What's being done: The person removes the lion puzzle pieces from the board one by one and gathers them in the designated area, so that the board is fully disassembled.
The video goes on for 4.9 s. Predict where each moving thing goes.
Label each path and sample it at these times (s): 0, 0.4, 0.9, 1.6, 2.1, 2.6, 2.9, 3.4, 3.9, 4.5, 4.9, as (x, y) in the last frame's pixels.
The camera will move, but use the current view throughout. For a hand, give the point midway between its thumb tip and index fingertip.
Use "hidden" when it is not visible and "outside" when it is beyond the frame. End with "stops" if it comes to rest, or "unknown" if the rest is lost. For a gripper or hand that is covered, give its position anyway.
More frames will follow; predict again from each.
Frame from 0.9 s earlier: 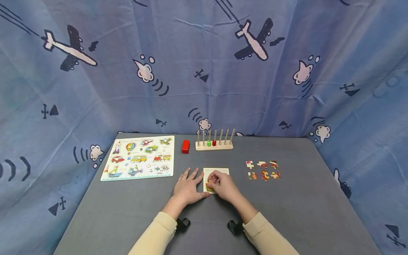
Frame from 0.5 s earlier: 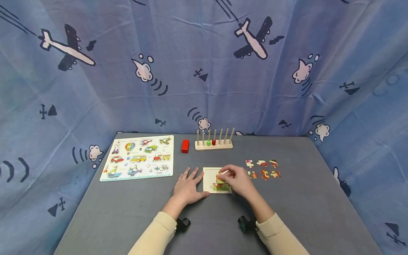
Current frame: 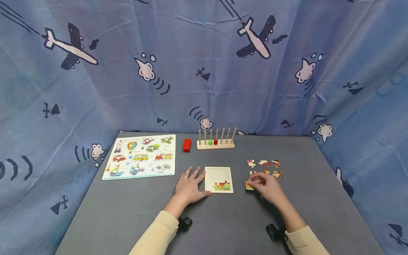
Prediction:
green-orange jigsaw piece: (218, 186) (218, 186) (218, 186) (218, 186) (218, 187) (218, 186) (221, 183) (243, 183) (268, 185) (269, 186) (271, 187)
right hand: (255, 180) (262, 184) (264, 175) (228, 181) (223, 186) (223, 185) (225, 181) (249, 180) (273, 182) (275, 180) (267, 175)

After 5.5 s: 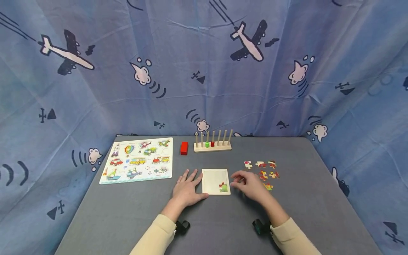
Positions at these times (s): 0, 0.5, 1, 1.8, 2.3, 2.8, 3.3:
green-red jigsaw corner piece: (223, 188) (224, 188) (223, 188) (238, 183) (251, 182) (268, 181) (280, 184)
right hand: (238, 180) (229, 185) (229, 183) (242, 179) (257, 177) (273, 176) (285, 178)

